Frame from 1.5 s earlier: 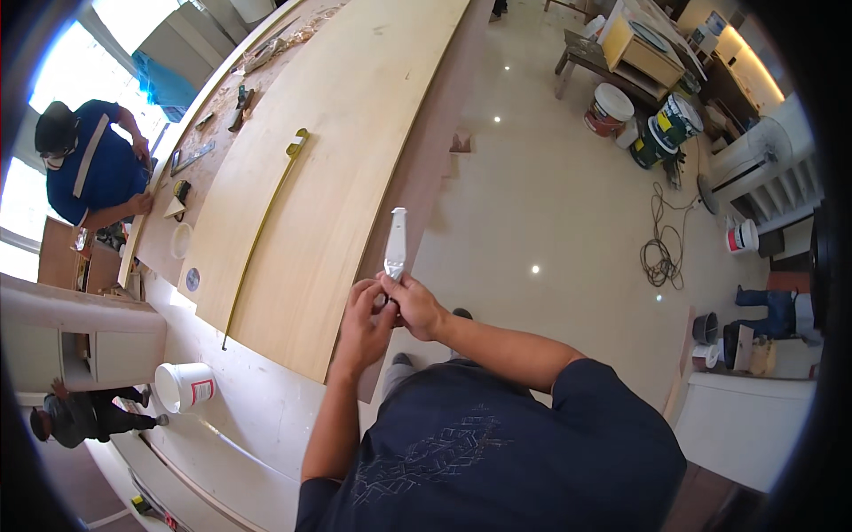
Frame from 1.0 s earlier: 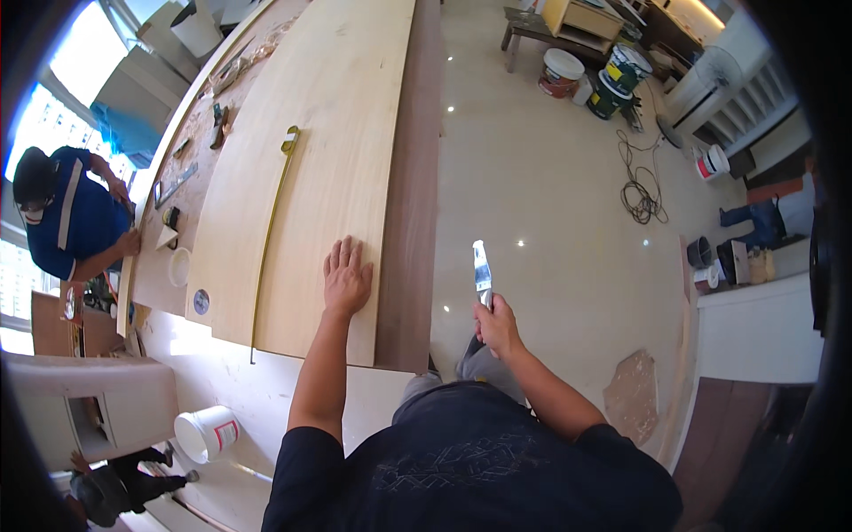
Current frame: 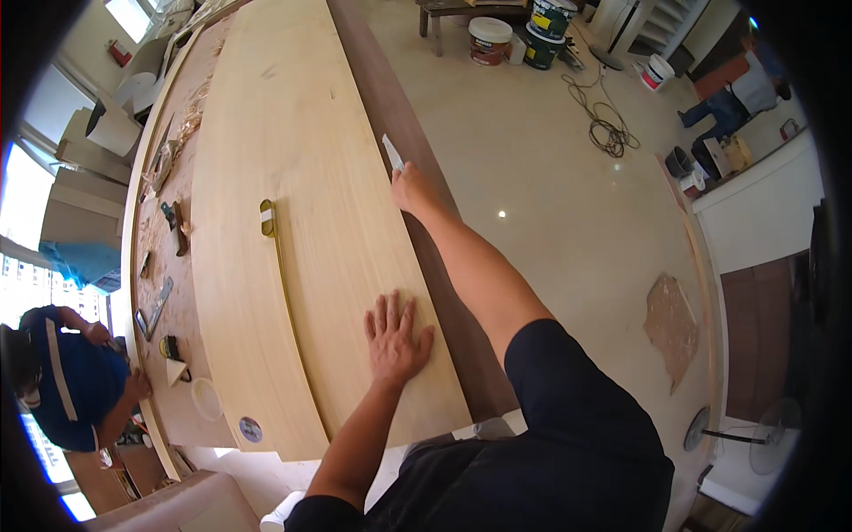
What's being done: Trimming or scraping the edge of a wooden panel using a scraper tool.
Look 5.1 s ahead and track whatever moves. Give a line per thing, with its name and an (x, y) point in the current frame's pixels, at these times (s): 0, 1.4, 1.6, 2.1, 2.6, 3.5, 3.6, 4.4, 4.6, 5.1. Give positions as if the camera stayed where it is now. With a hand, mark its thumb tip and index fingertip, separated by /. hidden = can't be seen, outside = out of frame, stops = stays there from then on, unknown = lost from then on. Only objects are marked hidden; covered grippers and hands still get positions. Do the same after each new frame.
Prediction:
metal utility knife: (397, 162) (413, 218) (426, 252) (462, 359) (481, 424) (478, 417) (474, 404) (384, 153) (377, 134) (388, 158)
right hand: (396, 166)/(407, 171) (416, 232)/(421, 226) (425, 261)/(436, 259) (464, 369)/(473, 368) (484, 436)/(494, 436) (478, 426)/(487, 425) (475, 414)/(485, 411) (384, 155)/(392, 160) (379, 139)/(387, 144) (393, 171)/(394, 171)

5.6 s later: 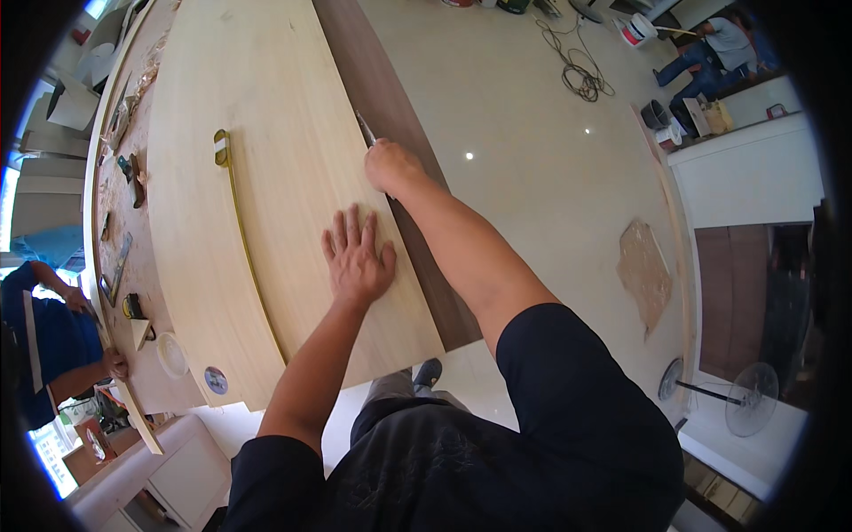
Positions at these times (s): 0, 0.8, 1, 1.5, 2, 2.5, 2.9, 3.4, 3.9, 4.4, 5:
metal utility knife: (370, 140) (432, 290) (447, 331) (473, 421) (510, 422) (488, 402) (478, 367) (459, 357) (464, 348) (466, 349) (430, 272)
left hand: (387, 241)/(369, 211) (383, 229)/(365, 199) (382, 227)/(364, 197) (376, 220)/(358, 190) (376, 223)/(358, 193) stops
right hand: (378, 152)/(384, 154) (437, 304)/(444, 305) (451, 344)/(459, 346) (483, 407)/(490, 400) (504, 433)/(510, 436) (484, 421)/(487, 413) (477, 391)/(482, 375) (453, 344)/(458, 342) (443, 346)/(449, 341) (445, 348)/(451, 344) (429, 283)/(436, 282)

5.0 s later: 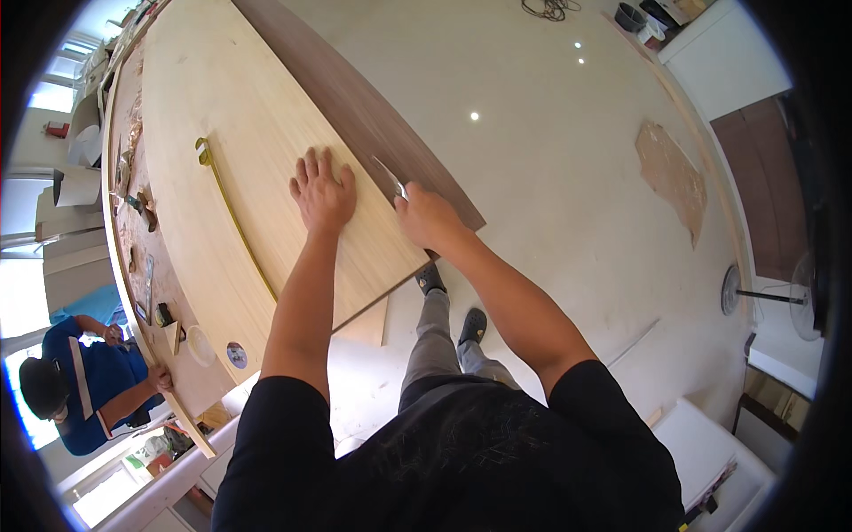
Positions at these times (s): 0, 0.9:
right hand: (400, 197)/(412, 198) (410, 211)/(419, 207)

